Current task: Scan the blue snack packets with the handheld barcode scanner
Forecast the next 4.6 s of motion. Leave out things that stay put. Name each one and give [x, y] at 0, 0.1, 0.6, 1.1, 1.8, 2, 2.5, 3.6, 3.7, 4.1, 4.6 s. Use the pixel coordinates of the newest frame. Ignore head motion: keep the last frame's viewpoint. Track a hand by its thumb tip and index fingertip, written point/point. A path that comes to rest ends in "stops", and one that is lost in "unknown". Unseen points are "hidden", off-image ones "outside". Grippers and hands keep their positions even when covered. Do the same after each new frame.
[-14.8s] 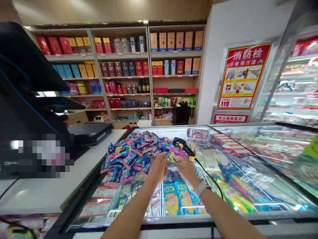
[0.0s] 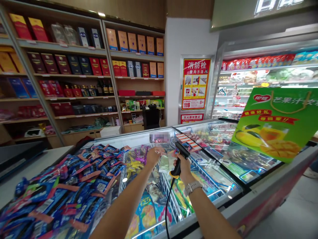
black and yellow barcode scanner: [179, 157] [174, 157] [136, 169] [142, 169] [145, 164] [142, 166] [148, 164] [154, 159] [143, 163] [117, 180] [117, 181]
blue snack packet: hidden hidden hidden [123, 168] [128, 163] [127, 162] hidden [184, 150] stops
left hand: [161, 153]/[162, 151] [154, 153]/[155, 152] [120, 171]/[120, 168] [128, 159]/[124, 160] [127, 162]/[123, 165] [126, 162]/[122, 166] unknown
right hand: [176, 152]/[178, 154] [171, 152]/[173, 153] [130, 167]/[133, 168] [138, 165]/[139, 169] [142, 169]/[145, 175] [141, 173]/[144, 180] [143, 165]/[146, 167] [150, 156]/[151, 155] [138, 161]/[140, 160] [113, 177]/[114, 177] [111, 179]/[112, 179]

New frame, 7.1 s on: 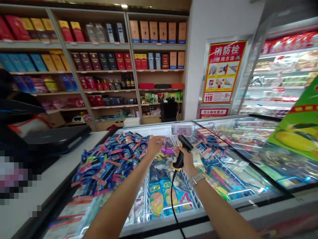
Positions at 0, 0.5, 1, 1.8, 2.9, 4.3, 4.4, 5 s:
black and yellow barcode scanner: [182, 151] [115, 164] [111, 168] [169, 154] [165, 160] [173, 154] [182, 153] [212, 152]
blue snack packet: hidden hidden [91, 171] [153, 155] [150, 148] [153, 147] [160, 145] [204, 143]
left hand: [163, 141]/[165, 138] [94, 161]/[96, 156] [91, 175]/[101, 162] [155, 155]/[156, 148] [153, 149]/[150, 148] [154, 147]/[151, 152] [160, 145]/[157, 147] [200, 146]/[198, 142]
right hand: [179, 147]/[180, 147] [107, 162]/[111, 160] [103, 166]/[107, 167] [165, 151]/[166, 150] [161, 157]/[162, 155] [168, 157]/[170, 159] [178, 150]/[178, 151] [209, 149]/[209, 150]

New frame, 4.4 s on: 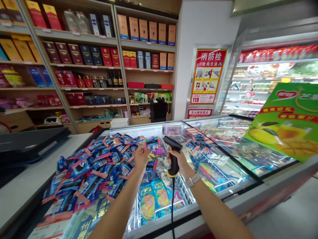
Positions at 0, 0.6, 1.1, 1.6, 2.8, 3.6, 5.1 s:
black and yellow barcode scanner: [173, 153] [200, 150] [161, 156] [158, 159] [162, 157] [177, 150] [138, 163]
blue snack packet: [152, 145] [194, 142] [194, 150] [194, 150] [194, 150] hidden hidden
blue snack packet: hidden hidden hidden [146, 165] hidden [158, 148] [190, 150]
left hand: [151, 146]/[148, 149] [190, 144]/[188, 141] [147, 165]/[145, 161] [150, 168]/[146, 165] unknown
right hand: [170, 150]/[170, 151] [198, 147]/[198, 148] [157, 153]/[158, 152] [154, 157]/[154, 158] [156, 154]/[158, 158] [174, 145]/[173, 147] [134, 160]/[135, 161]

